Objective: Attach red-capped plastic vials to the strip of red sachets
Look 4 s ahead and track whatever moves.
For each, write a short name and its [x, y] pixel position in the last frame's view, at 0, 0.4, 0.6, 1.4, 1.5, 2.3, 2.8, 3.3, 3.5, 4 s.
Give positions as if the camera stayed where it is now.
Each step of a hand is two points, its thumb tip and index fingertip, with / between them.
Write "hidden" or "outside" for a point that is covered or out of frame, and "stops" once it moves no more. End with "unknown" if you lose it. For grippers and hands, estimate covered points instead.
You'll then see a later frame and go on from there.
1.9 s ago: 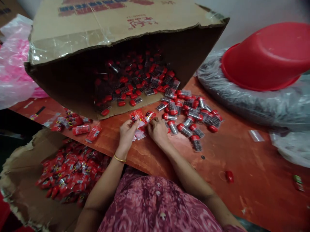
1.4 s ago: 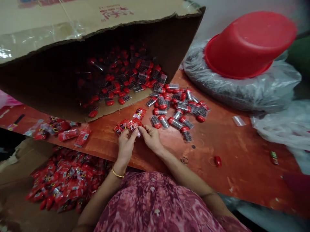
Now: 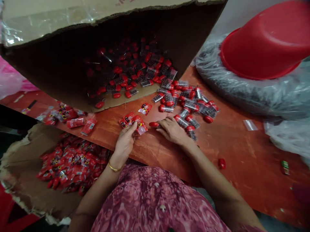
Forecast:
red printed sachet sleeve: [139, 125] [148, 127] [149, 128] [149, 121] [147, 120] [82, 120] stops
red printed sachet sleeve: [145, 108] [145, 108] [145, 108] [145, 108] [145, 108] [145, 108] [146, 106] [159, 114] [160, 125] [147, 126]
red-capped clear vial: [156, 124] [156, 140] [156, 139] [155, 129] [152, 128] hidden hidden hidden hidden hidden
red-capped clear vial: [170, 126] [170, 126] [170, 126] [170, 126] [170, 126] [168, 126] [164, 128] [165, 127] stops
left hand: [140, 122]/[137, 125] [148, 124]/[147, 129] [149, 126]/[149, 130] [157, 127]/[154, 127] [155, 125]/[152, 125] [95, 119]/[104, 119] [143, 106]/[142, 108] [157, 118]/[155, 120] [158, 124]/[158, 127] [151, 127]/[147, 129]
right hand: [157, 129]/[155, 126] [159, 141]/[154, 142] [158, 139]/[154, 141] [157, 131]/[153, 133] [156, 131]/[153, 133] [166, 127]/[169, 121] [162, 129]/[162, 124] [160, 119]/[158, 121] [159, 124]/[158, 130] [161, 130]/[163, 126]

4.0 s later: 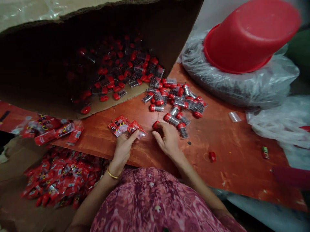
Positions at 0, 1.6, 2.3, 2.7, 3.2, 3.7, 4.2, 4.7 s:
red printed sachet sleeve: [137, 130] [142, 133] [145, 133] [145, 129] [143, 125] [141, 125] [62, 132] [60, 130]
red-capped clear vial: [158, 127] [154, 145] [155, 144] [156, 138] [149, 133] [149, 134] hidden hidden
red-capped clear vial: [171, 120] [171, 120] [171, 120] [171, 120] [171, 120] [171, 120] [169, 119] [153, 124]
left hand: [141, 130]/[138, 132] [144, 129]/[144, 137] [148, 134]/[145, 140] [153, 137]/[150, 136] [150, 129]/[151, 133] [149, 129]/[149, 134] [67, 131]/[84, 127] [122, 125]/[122, 122]
right hand: [153, 132]/[154, 127] [160, 142]/[154, 145] [160, 140]/[154, 143] [160, 138]/[154, 137] [155, 133]/[155, 133] [151, 135]/[153, 132] [167, 123]/[170, 118] [154, 129]/[155, 122]

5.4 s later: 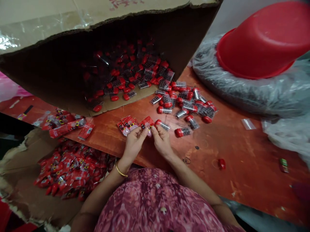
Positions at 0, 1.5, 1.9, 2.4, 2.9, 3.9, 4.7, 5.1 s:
red printed sachet sleeve: [147, 124] [147, 129] [149, 128] [147, 127] [144, 127] [75, 131] stops
red printed sachet sleeve: hidden hidden hidden hidden hidden [131, 121] [145, 121] [150, 120]
red-capped clear vial: [162, 125] [158, 141] [157, 139] [156, 135] [153, 132] hidden hidden hidden
red-capped clear vial: [183, 132] [183, 132] [183, 132] [183, 132] [183, 132] [162, 131] [156, 127] [156, 127]
left hand: [149, 128]/[148, 127] [149, 126]/[148, 130] [153, 130]/[150, 129] [157, 131]/[153, 134] [154, 128]/[153, 134] [132, 124]/[132, 123] [140, 123]/[142, 118] [149, 128]/[149, 135]
right hand: [151, 127]/[153, 136] [161, 142]/[158, 144] [161, 140]/[157, 140] [158, 135]/[156, 139] [157, 134]/[156, 135] [160, 132]/[162, 127] [149, 125]/[147, 123] [157, 123]/[153, 128]

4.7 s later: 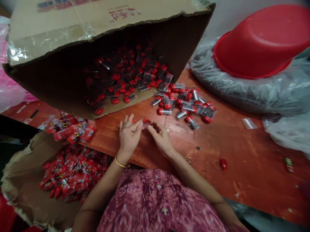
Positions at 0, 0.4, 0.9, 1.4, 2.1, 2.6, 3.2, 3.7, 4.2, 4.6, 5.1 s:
red printed sachet sleeve: [145, 122] [150, 121] [143, 123] [144, 125] [147, 127] [148, 128] [149, 128] [150, 130] [150, 129] [149, 126] [131, 125]
red-capped clear vial: [155, 128] [155, 128] [155, 128] [165, 133] [161, 137] [159, 140] [159, 142] [161, 143] [160, 137] [155, 134] hidden
left hand: [141, 124]/[142, 120] [149, 129]/[149, 136] [146, 121]/[143, 125] [145, 122]/[143, 127] [148, 124]/[147, 131] [150, 126]/[149, 131] [150, 127]/[149, 132] [152, 127]/[151, 134] [158, 132]/[154, 131] [156, 129]/[155, 134] [136, 125]/[137, 129]
right hand: [149, 126]/[147, 124] [157, 124]/[153, 129] [162, 129]/[159, 123] [169, 134]/[163, 135] [165, 143]/[161, 136] [164, 138]/[161, 139] [163, 138]/[162, 142] [165, 138]/[165, 142] [164, 134]/[162, 137] [158, 133]/[155, 136] [167, 127]/[165, 132]

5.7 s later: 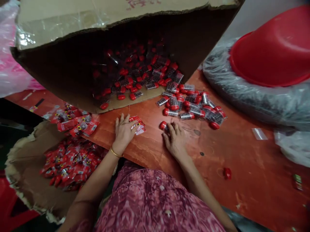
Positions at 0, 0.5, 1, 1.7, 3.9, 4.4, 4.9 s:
red printed sachet sleeve: [135, 121] [138, 121] [153, 119] [143, 125] [158, 124] [160, 124] [170, 119]
red-capped clear vial: [166, 127] [168, 127] [168, 127] [168, 128] [167, 136] [171, 135] [177, 133]
left hand: [139, 126]/[139, 122] [140, 125]/[140, 122] [151, 125]/[149, 117] [148, 124]/[144, 128] unknown
right hand: [164, 132]/[166, 123] [157, 131]/[152, 130] [155, 123]/[152, 127] [162, 133]/[164, 125] [173, 136]/[167, 133] [174, 135]/[168, 132] [181, 136]/[174, 131]

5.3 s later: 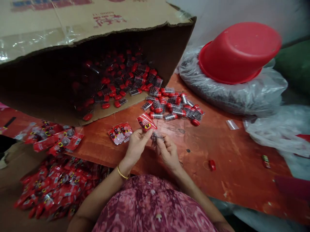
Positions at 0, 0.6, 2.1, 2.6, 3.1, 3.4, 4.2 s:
red printed sachet sleeve: [146, 123] [147, 125] [92, 136] [62, 135] stops
bunch of red-capped vials: [186, 111] [186, 111] [186, 111] [186, 111] [186, 111] [185, 109] [162, 119]
left hand: [153, 129]/[154, 133] [156, 132]/[154, 138] [100, 134]/[109, 137] [97, 139]/[99, 141] [119, 138]/[113, 129] [122, 138]/[115, 130] [132, 130]/[131, 126]
right hand: [157, 139]/[154, 137] [154, 139]/[151, 137] [148, 146]/[146, 144] unknown

